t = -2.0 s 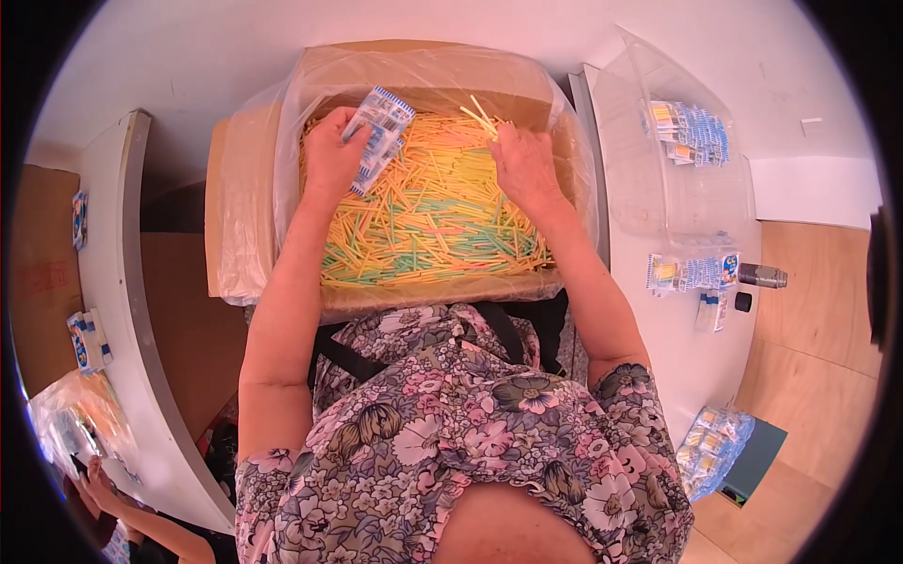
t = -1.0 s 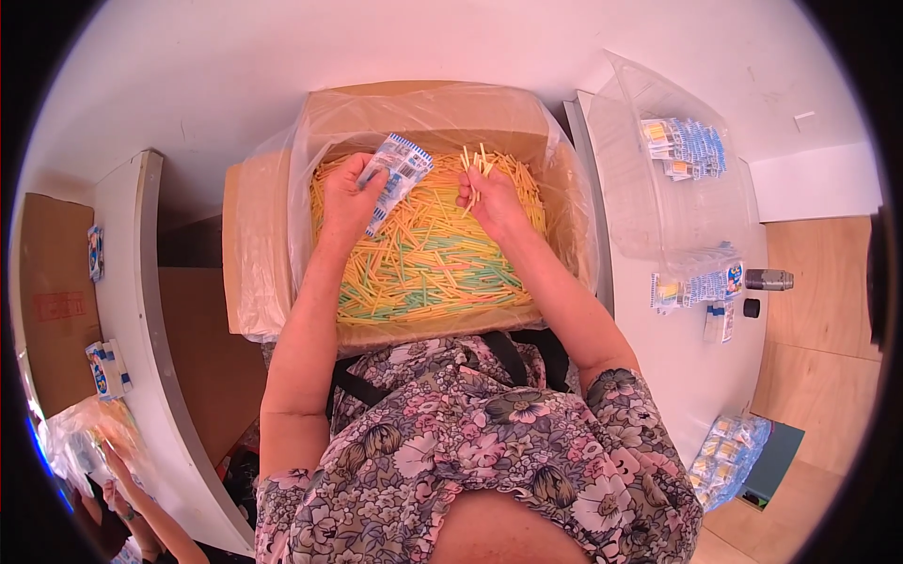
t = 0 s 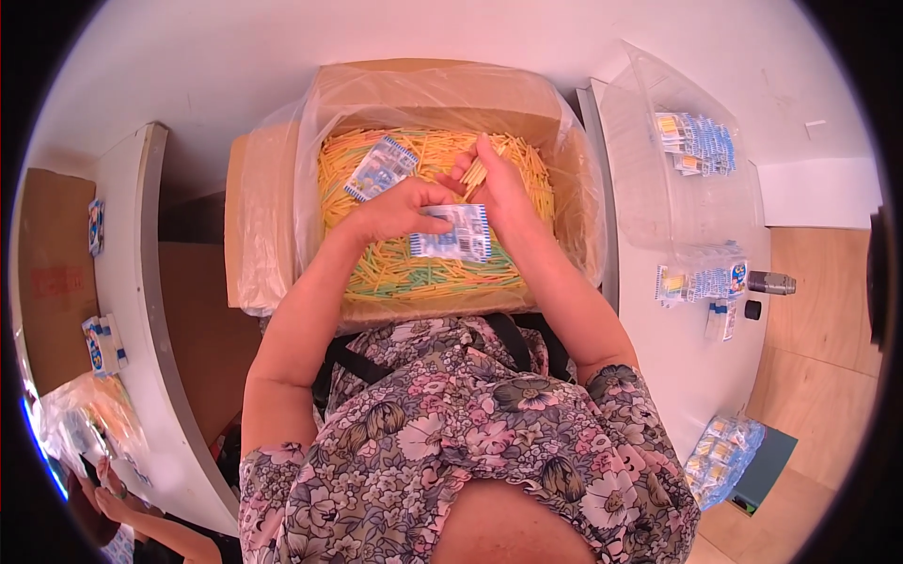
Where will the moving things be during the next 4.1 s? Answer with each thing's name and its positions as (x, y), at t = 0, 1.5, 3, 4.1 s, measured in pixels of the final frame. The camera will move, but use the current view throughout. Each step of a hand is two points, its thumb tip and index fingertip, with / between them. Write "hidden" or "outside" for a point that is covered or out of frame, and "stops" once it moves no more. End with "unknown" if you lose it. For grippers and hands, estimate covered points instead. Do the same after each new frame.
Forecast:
blue and white plastic packet: (451, 231) (466, 216) (460, 199) (672, 288)
bundle of yellow sticks: (477, 171) (528, 184) (493, 186) hidden
left hand: (448, 228)/(456, 219) (466, 216)/(472, 217) (453, 205)/(460, 195) (518, 261)/(531, 250)
right hand: (482, 136)/(464, 156) (506, 186)/(515, 196) (479, 154)/(489, 162) (689, 289)/(690, 288)

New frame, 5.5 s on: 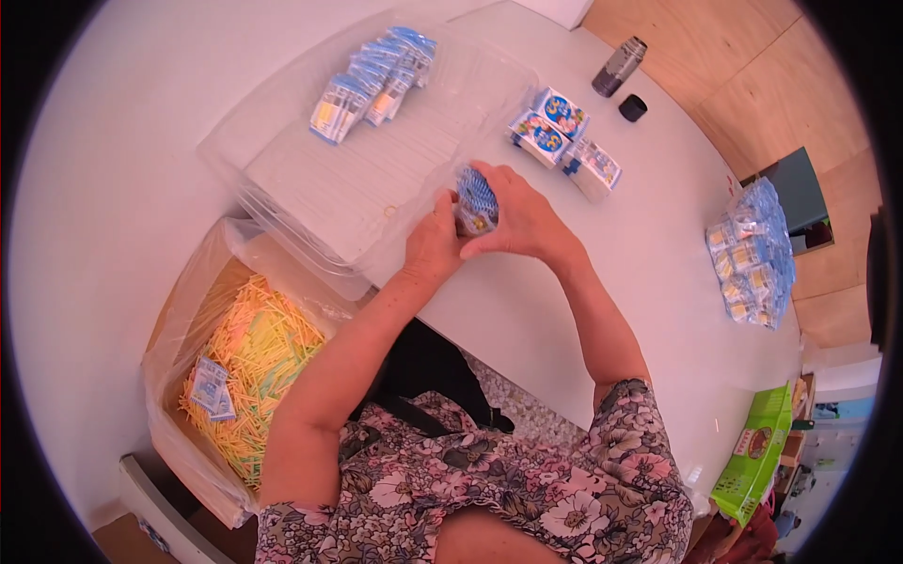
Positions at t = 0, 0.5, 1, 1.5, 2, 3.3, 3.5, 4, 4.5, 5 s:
stack of filled blue and white packets: (476, 203) (510, 213) (319, 117) (337, 106) (329, 109) stops
blue and white plastic packet: hidden hidden hidden hidden hidden (226, 362) (224, 362) (220, 362) (200, 361) (217, 357)
left hand: (476, 240)/(456, 200) (431, 363)/(425, 316) (271, 369)/(257, 356) (270, 371)/(256, 359) (268, 367)/(258, 356) (225, 382)/(203, 367) (225, 383)/(204, 373) (219, 375)/(208, 374) (201, 375)/(205, 369) (218, 369)/(220, 360)
right hand: (473, 236)/(485, 172) (514, 213)/(525, 166) (318, 118)/(336, 82) (337, 109)/(350, 66) (364, 62)/(407, 40) (334, 221)/(308, 182) (296, 332)/(261, 319) (285, 376)/(264, 370) (202, 348)/(212, 341) (279, 316)/(278, 312)

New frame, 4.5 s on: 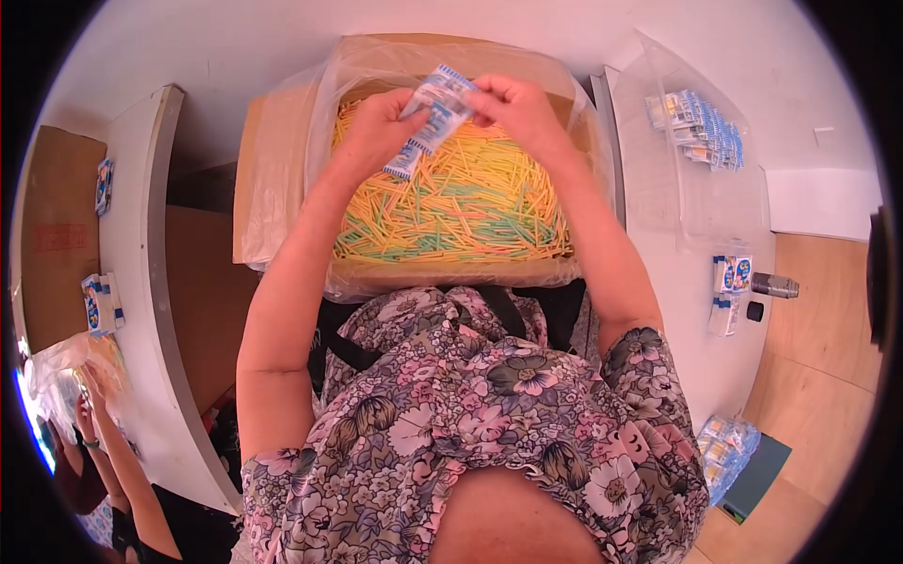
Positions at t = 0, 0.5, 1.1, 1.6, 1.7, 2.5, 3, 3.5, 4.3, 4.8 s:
blue and white plastic packet: (439, 106) (443, 120) (475, 188) (487, 199) (490, 209) (477, 225) (459, 149) (424, 124) (419, 134) (419, 134)
bundle of yellow sticks: hidden hidden (511, 133) (483, 157) (485, 169) (499, 163) (515, 152) (479, 197) (452, 151) (433, 121)
left hand: (428, 115)/(433, 115) (434, 129)/(441, 125) (462, 186)/(471, 180) (473, 198)/(478, 191) (474, 201)/(475, 194) (472, 224)/(480, 221) (449, 159)/(457, 156) (415, 133)/(419, 120) (465, 181)/(472, 174) (452, 126)/(448, 143)
right hand: (470, 104)/(472, 110) (502, 157)/(501, 153) (509, 153)/(513, 149) (484, 154)/(488, 165) (478, 147)/(483, 160) (486, 146)/(495, 155) (497, 159)/(506, 162) (465, 210)/(477, 205) (451, 146)/(466, 147) (467, 220)/(475, 213)

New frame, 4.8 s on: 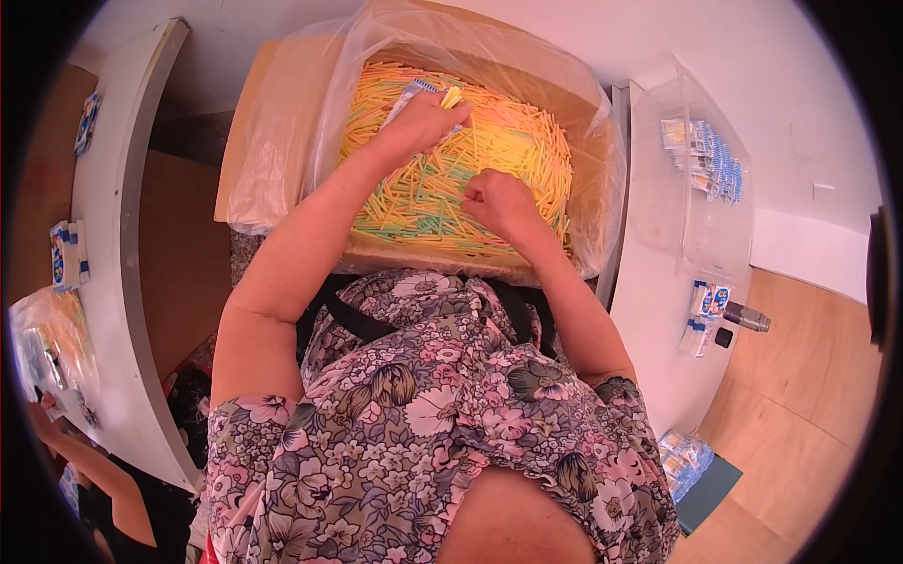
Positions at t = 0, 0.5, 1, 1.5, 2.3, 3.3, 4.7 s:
blue and white plastic packet: (437, 109) (437, 109) (437, 109) (437, 109) (454, 145) (488, 160) (694, 308)
bundle of yellow sticks: (451, 99) (461, 131) (449, 129) (466, 152) (491, 187) (539, 168) hidden
left hand: (471, 107)/(462, 124) (486, 128)/(491, 149) (471, 131)/(483, 128) (480, 180)/(478, 167) (449, 144)/(452, 125) (474, 163)/(480, 156) (379, 110)/(378, 77)
right hand: (467, 206)/(475, 200) (485, 147)/(489, 147) (450, 163)/(447, 98) (453, 141)/(465, 142) (482, 169)/(493, 174) (538, 139)/(543, 156) (697, 307)/(704, 301)

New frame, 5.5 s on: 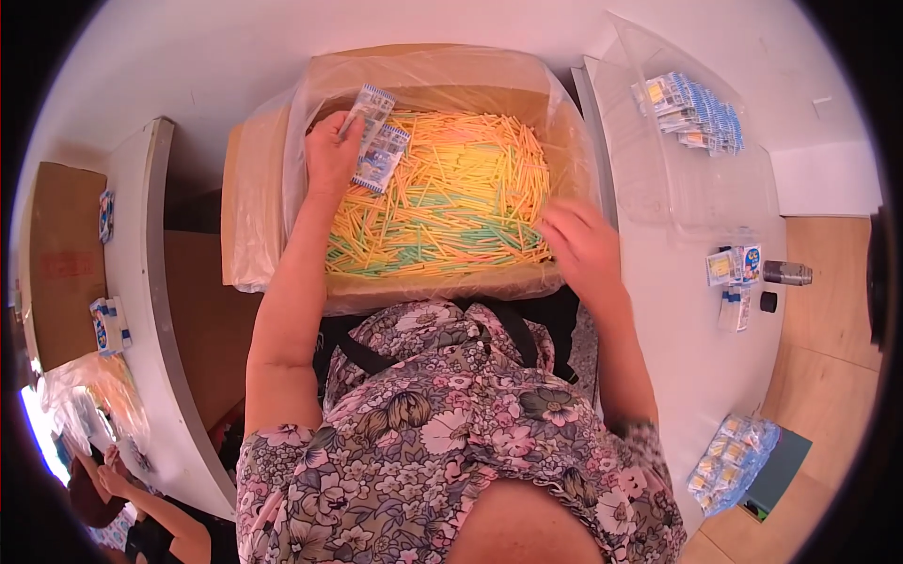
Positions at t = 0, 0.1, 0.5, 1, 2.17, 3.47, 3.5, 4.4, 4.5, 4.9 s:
blue and white plastic packet: (367, 117) (371, 115) (394, 117) (436, 158) (466, 191) (443, 145) (445, 146) (462, 150) (477, 180) (712, 285)
bundle of yellow sticks: hidden hidden hidden hidden (448, 140) (504, 154) (499, 149) hidden hidden hidden
single yellow stick: hidden hidden hidden hidden hidden (396, 115) (398, 115) (422, 121) hidden hidden
left hand: (359, 123)/(356, 118) (363, 117)/(365, 115) (385, 117)/(386, 117) (421, 151)/(423, 141) (450, 181)/(452, 177) (423, 151)/(427, 144) (426, 152)/(429, 146) (435, 149)/(446, 151) (419, 141)/(437, 144) (369, 132)/(369, 98)
right hand: (554, 223)/(554, 214) (499, 179)/(502, 175) (459, 154)/(460, 149) (479, 140)/(481, 141) (441, 131)/(456, 142) (491, 124)/(502, 137) (486, 115)/(497, 130) (460, 151)/(472, 137) (494, 185)/(506, 166) (719, 286)/(724, 277)

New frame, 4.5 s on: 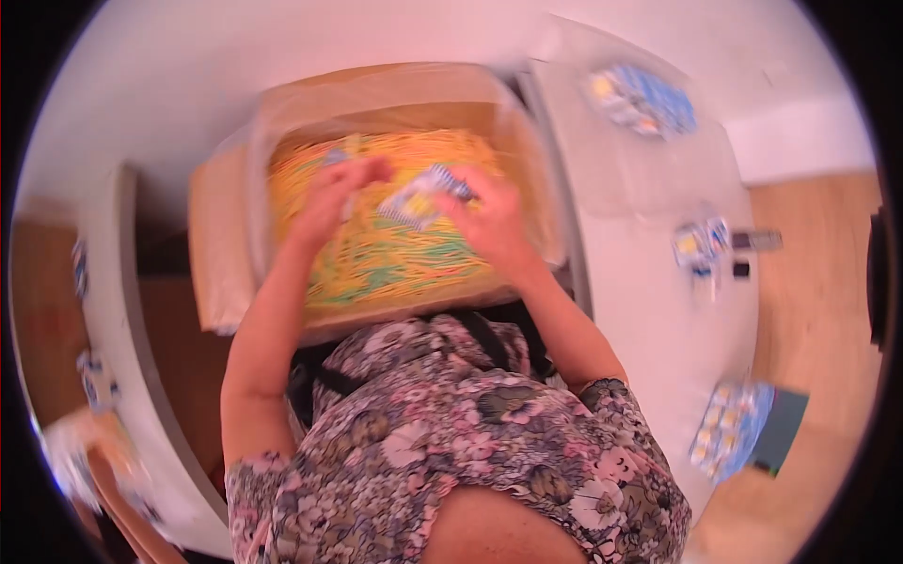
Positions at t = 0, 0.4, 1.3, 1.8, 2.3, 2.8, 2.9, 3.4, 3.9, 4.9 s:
blue and white plastic packet: (425, 197) (675, 258) (676, 242) stops
blue and white plastic packet: hidden (335, 173) (335, 173) (335, 173) (335, 170) (335, 156) (332, 157) (328, 155) (346, 168) (370, 168)
bundle of yellow sticks: hidden hidden hidden hidden (438, 139) (418, 126) (417, 130) (431, 165) (444, 160) (444, 147)
single yellow stick: hidden hidden hidden hidden (328, 176) (325, 161) (321, 159) (317, 152) (333, 159) (343, 173)
left hand: (364, 167)/(382, 167) (316, 163)/(311, 129) (323, 176)/(304, 156) (334, 190)/(314, 159) (329, 188)/(315, 167) (336, 158)/(336, 154) (336, 159)/(338, 156) (319, 160)/(318, 153) (345, 158)/(351, 160) (372, 171)/(374, 171)
right hand: (442, 200)/(451, 180) (682, 257)/(686, 248) (439, 178)/(440, 175) (440, 173)/(438, 170) (436, 150)/(436, 148) (401, 125)/(401, 134) (396, 127)/(403, 141) (419, 130)/(423, 147) (441, 126)/(440, 146) (420, 127)/(430, 152)

